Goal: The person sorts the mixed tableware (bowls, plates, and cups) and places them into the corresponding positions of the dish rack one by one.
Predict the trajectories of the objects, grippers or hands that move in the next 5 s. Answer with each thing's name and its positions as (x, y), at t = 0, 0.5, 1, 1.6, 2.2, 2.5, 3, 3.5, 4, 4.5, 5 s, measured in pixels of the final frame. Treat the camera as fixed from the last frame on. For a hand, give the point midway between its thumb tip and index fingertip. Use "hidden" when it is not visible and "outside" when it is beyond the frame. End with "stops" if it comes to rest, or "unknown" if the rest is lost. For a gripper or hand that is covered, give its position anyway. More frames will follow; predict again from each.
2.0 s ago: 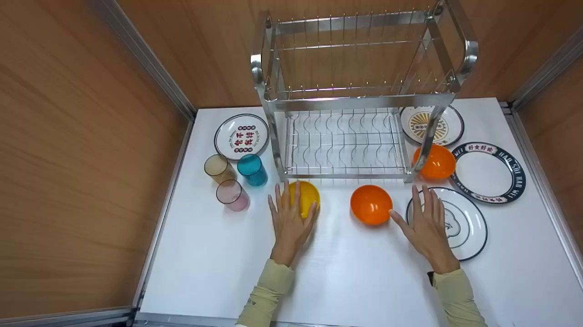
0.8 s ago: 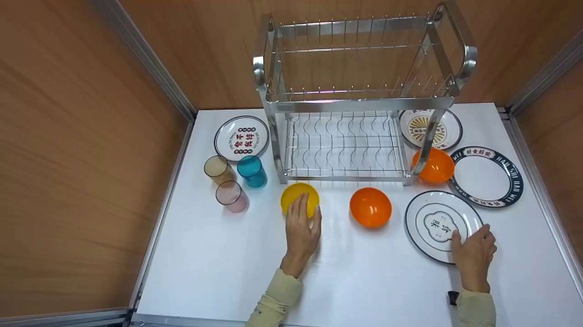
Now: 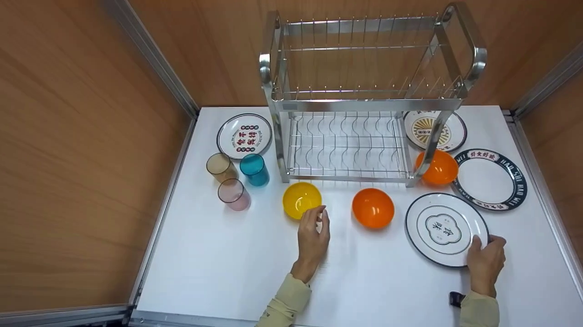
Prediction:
white plate with thin dark rim and flower-shaped emblem: (446, 230) (450, 229) (451, 223) (414, 213) (381, 212) (377, 212) (377, 212) (372, 203) (359, 186) (337, 164) (326, 137)
left hand: (323, 211) (319, 208) (317, 201) (333, 199) (352, 197) (350, 200) (350, 202) (348, 196) (336, 185) (310, 168) (295, 149)
right hand: (483, 237) (492, 236) (486, 227) (446, 211) (409, 201) (401, 201) (399, 202) (392, 197) (403, 194) (436, 200) (455, 202)

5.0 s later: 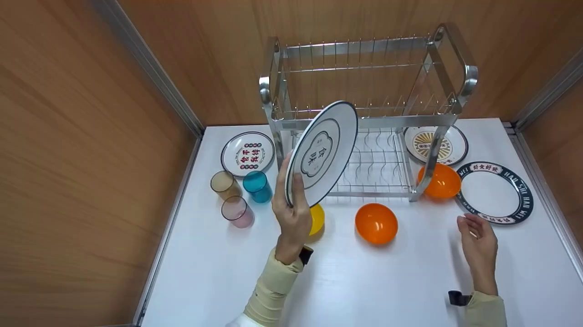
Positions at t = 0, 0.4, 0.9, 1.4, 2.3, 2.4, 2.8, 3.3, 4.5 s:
white plate with thin dark rim and flower-shaped emblem: (322, 154) (306, 129) (285, 102) (262, 85) (265, 69) (266, 66) (274, 59) (278, 59) (280, 62)
plate with wide dark lettered rim: (493, 193) (493, 193) (493, 193) (493, 193) (493, 192) (494, 193) (494, 192) (493, 193) (499, 211)
left hand: (293, 166) (275, 146) (260, 123) (239, 113) (244, 80) (245, 74) (256, 60) (260, 55) (260, 43)
right hand: (459, 216) (475, 220) (500, 222) (508, 219) (511, 214) (510, 214) (509, 215) (509, 216) (539, 223)

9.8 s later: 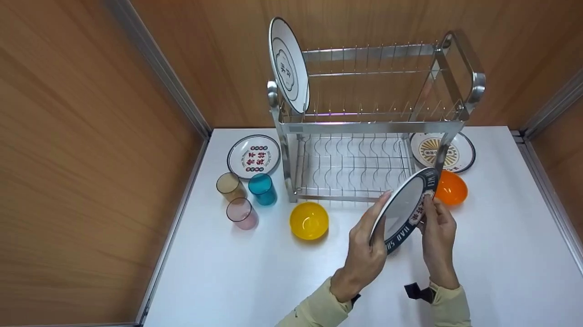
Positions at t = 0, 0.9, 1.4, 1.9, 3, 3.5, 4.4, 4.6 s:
plate with wide dark lettered rim: (404, 212) (380, 164) (352, 135) (333, 110) (299, 59) (305, 60) (311, 58) (310, 57)
left hand: (383, 207) (355, 177) (327, 153) (309, 130) (283, 82) (290, 73) (301, 60) (298, 55)
right hand: (418, 196) (432, 200) (440, 202) (451, 203) (447, 212) (432, 216) (398, 222) (392, 224)

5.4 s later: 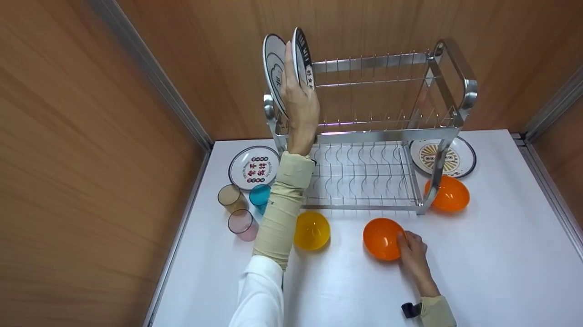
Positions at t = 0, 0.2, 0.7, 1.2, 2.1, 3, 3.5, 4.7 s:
orange bowl: (384, 239) (386, 240) (389, 240) (395, 244) (401, 242) (398, 237) (391, 234) (382, 231)
left hand: (291, 61) (289, 59) (287, 61) (296, 73) (304, 137) (323, 180) (340, 193) (371, 212)
right hand: (394, 233) (397, 232) (398, 232) (405, 232) (411, 229) (406, 221) (400, 217) (390, 211)

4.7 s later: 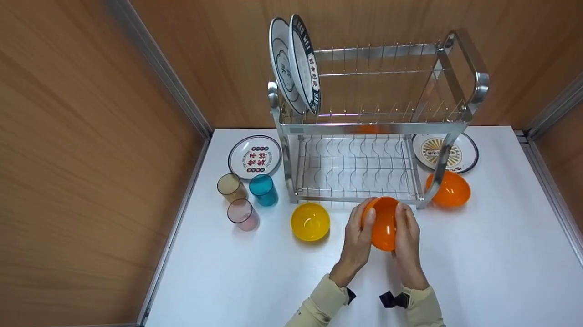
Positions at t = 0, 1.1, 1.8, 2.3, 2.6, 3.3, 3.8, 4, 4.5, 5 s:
orange bowl: (383, 223) (380, 214) (362, 190) (343, 168) (332, 156) (318, 137) (316, 133) stops
left hand: (373, 205) (380, 201) (364, 182) (344, 162) (333, 150) (318, 132) (316, 127) (314, 128) stops
right hand: (391, 204) (390, 194) (405, 181) (429, 170) (432, 170) (445, 173) (450, 175) (453, 177) (459, 182) (462, 187)

